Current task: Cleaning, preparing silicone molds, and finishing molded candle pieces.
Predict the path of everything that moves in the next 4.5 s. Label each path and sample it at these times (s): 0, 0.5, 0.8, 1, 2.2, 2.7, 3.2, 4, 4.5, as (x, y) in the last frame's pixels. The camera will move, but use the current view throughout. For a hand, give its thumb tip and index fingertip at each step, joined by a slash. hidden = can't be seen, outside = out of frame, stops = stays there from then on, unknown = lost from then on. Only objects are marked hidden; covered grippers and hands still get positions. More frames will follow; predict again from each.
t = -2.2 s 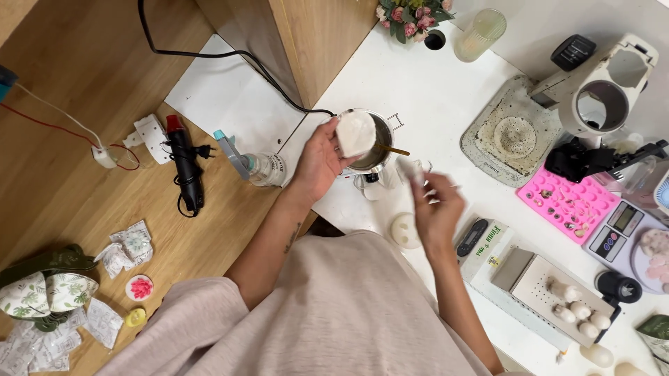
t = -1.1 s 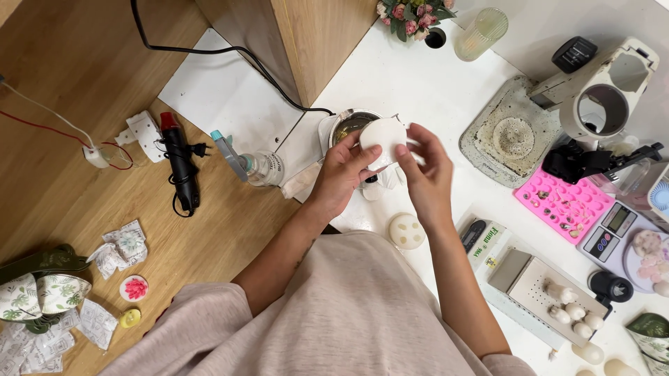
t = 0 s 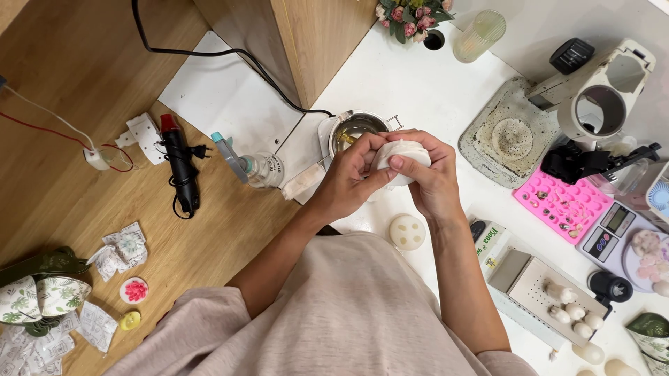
round white silicone mold: (401, 161) (405, 158) (403, 161) (398, 159) (390, 154) (384, 143) (371, 130) (379, 131) (374, 138)
left hand: (393, 167)/(396, 151) (396, 167)/(398, 144) (398, 173)/(397, 145) (397, 169)/(393, 145) (387, 163)/(380, 144) (382, 151)/(372, 134) (368, 137)/(368, 118) (369, 137)/(377, 111) (374, 137)/(379, 131)
right hand: (392, 159)/(391, 140) (409, 155)/(398, 136) (407, 154)/(400, 138) (403, 154)/(397, 138) (393, 151)/(390, 137) (395, 146)/(391, 128) (382, 148)/(397, 125) (387, 138)/(390, 130) (373, 148)/(383, 141)

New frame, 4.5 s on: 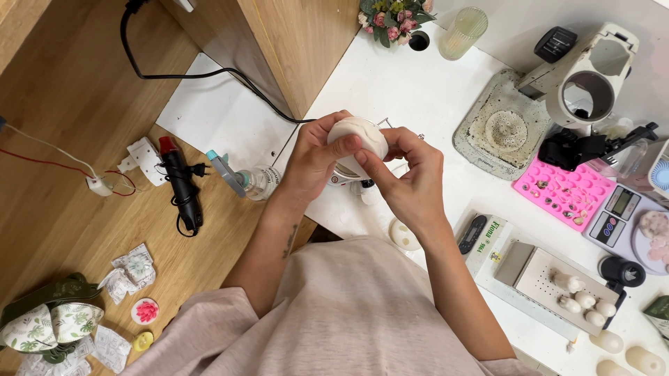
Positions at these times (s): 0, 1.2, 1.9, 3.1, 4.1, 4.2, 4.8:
round white silicone mold: (358, 142) (356, 152) (363, 150) (370, 135) (361, 137) (359, 138) (295, 142)
left hand: (356, 141)/(363, 135) (349, 147)/(355, 132) (359, 147)/(366, 134) (362, 131)/(367, 126) (360, 143)/(370, 123) (357, 142)/(366, 125) (292, 143)/(297, 129)
right hand: (357, 153)/(367, 145) (363, 157)/(372, 151) (363, 153)/(371, 153) (364, 154)/(367, 141) (373, 148)/(377, 137) (385, 149)/(388, 138) (527, 231)/(517, 226)

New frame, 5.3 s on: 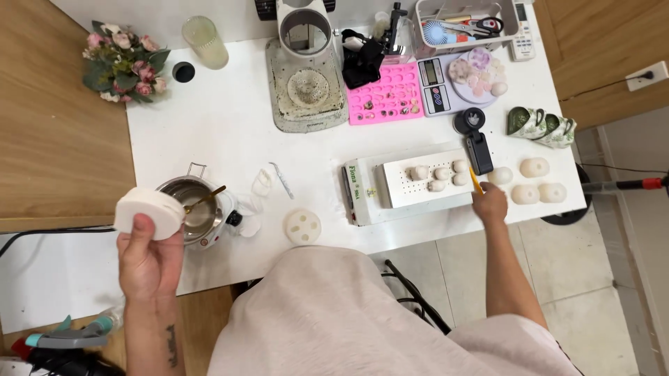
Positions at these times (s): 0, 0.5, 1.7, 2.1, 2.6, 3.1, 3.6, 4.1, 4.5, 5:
round white silicone mold: (149, 213) (175, 219) (149, 230) (155, 236) (159, 246) (162, 243) (154, 242) (164, 241) (136, 240) (135, 250)
yellow-handled sculpting tool with white blade: (477, 183) (522, 165) (205, 210) (207, 212) (209, 216) (210, 215) (212, 213) (206, 213) (211, 172) (218, 375)
left hand: (132, 218)/(141, 196) (166, 226)/(165, 210) (131, 235)/(151, 208) (138, 242)/(157, 218) (151, 248)/(164, 229) (165, 249)/(172, 229) (157, 246)/(162, 226) (167, 251)/(172, 229) (149, 244)/(150, 228) (140, 247)/(144, 233)
right hand: (475, 192)/(483, 185) (509, 182)/(506, 183) (204, 220)/(194, 208) (204, 222)/(196, 212) (207, 224)/(199, 217) (207, 223)/(202, 216) (210, 220)/(202, 213) (201, 220)/(194, 213) (210, 190)/(209, 200) (210, 278)/(219, 313)

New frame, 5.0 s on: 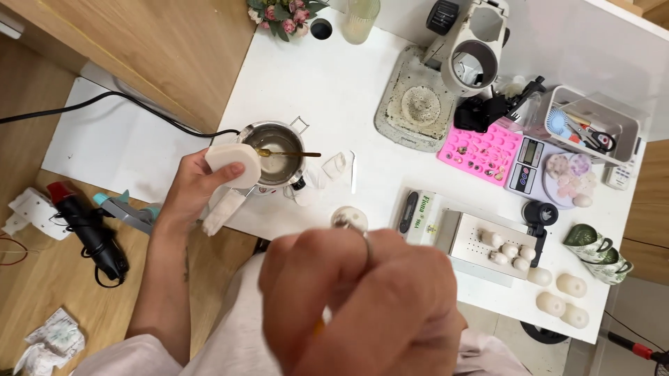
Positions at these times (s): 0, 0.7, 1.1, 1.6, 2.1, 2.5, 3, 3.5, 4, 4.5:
round white silicone mold: (233, 165) (238, 169) (238, 168) (234, 162) (230, 145) (248, 140) (257, 138) (254, 141) (249, 142) (248, 142)
yellow-handled sculpting tool with white blade: (319, 326) outside outside (308, 364) (290, 175) (290, 166) (293, 162) stops
left hand: (241, 165)/(245, 155) (246, 172)/(249, 163) (245, 167)/(247, 159) (247, 163)/(249, 155) (219, 144)/(235, 132) (228, 138)/(250, 130) (240, 135)/(259, 127) (237, 136)/(258, 131) (234, 137)/(251, 131) (232, 138)/(250, 130)
right hand: (418, 255)/(399, 286) (400, 281)/(348, 302) (339, 280)/(331, 313) (278, 292)/(255, 308) (295, 178)/(292, 173) (289, 170)/(286, 165) (294, 166)/(292, 160) (292, 165)/(288, 160) (293, 164)/(289, 160) (296, 166)/(293, 162)

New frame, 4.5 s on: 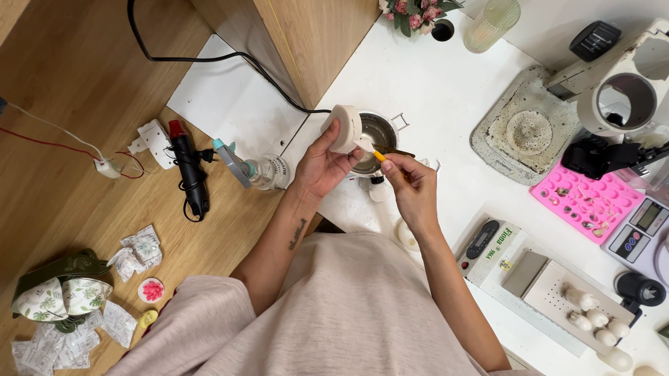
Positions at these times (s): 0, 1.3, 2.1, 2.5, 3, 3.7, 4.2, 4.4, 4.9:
round white silicone mold: (343, 128) (349, 153) (313, 134) (317, 129) (382, 144) (350, 132) (351, 132) (350, 133) (351, 140)
yellow-handled sculpting tool with white blade: (378, 156) (389, 154) (391, 166) (392, 159) (421, 132) (387, 163) (387, 160) (386, 159) (387, 154)
left hand: (331, 121)/(348, 118) (348, 152)/(359, 144) (325, 140)/(325, 129) (318, 126)/(324, 119) (372, 137)/(376, 133) (347, 128)/(358, 124) (350, 128)/(359, 125) (349, 129)/(359, 125) (352, 137)/(360, 131)
right hand: (383, 163)/(380, 158) (396, 160)/(391, 157) (402, 164)/(400, 168) (400, 171)/(397, 174) (397, 144)/(403, 154) (394, 166)/(384, 167) (389, 165)/(385, 163) (390, 163)/(386, 161) (392, 160)/(388, 158)

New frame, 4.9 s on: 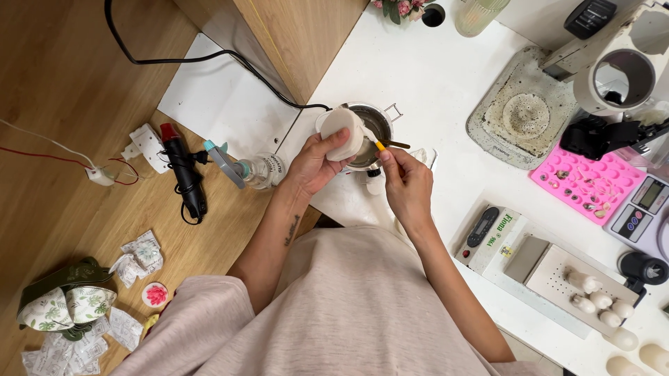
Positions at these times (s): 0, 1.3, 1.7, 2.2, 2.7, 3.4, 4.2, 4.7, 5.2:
round white silicone mold: (342, 134) (379, 157) (386, 158) (397, 160) (440, 208) hidden hidden hidden hidden
yellow-handled sculpting tool with white blade: (379, 146) (412, 144) (421, 143) (435, 143) (538, 221) (585, 273) (572, 244) (569, 243) (548, 244)
left hand: (342, 131)/(351, 125) (390, 170)/(389, 154) (398, 176)/(392, 156) (392, 163)/(389, 150) (438, 199)/(433, 201) (522, 205)/(512, 179) (538, 278)/(544, 260) (542, 278)/(551, 265) (530, 292)/(535, 272)
right hand: (384, 152)/(380, 150) (381, 159)/(382, 150) (389, 157)/(390, 147) (405, 156)/(404, 151) (505, 223)/(504, 212) (557, 270)/(542, 261) (550, 264)/(525, 275) (550, 265)/(531, 273) (525, 269)/(517, 277)

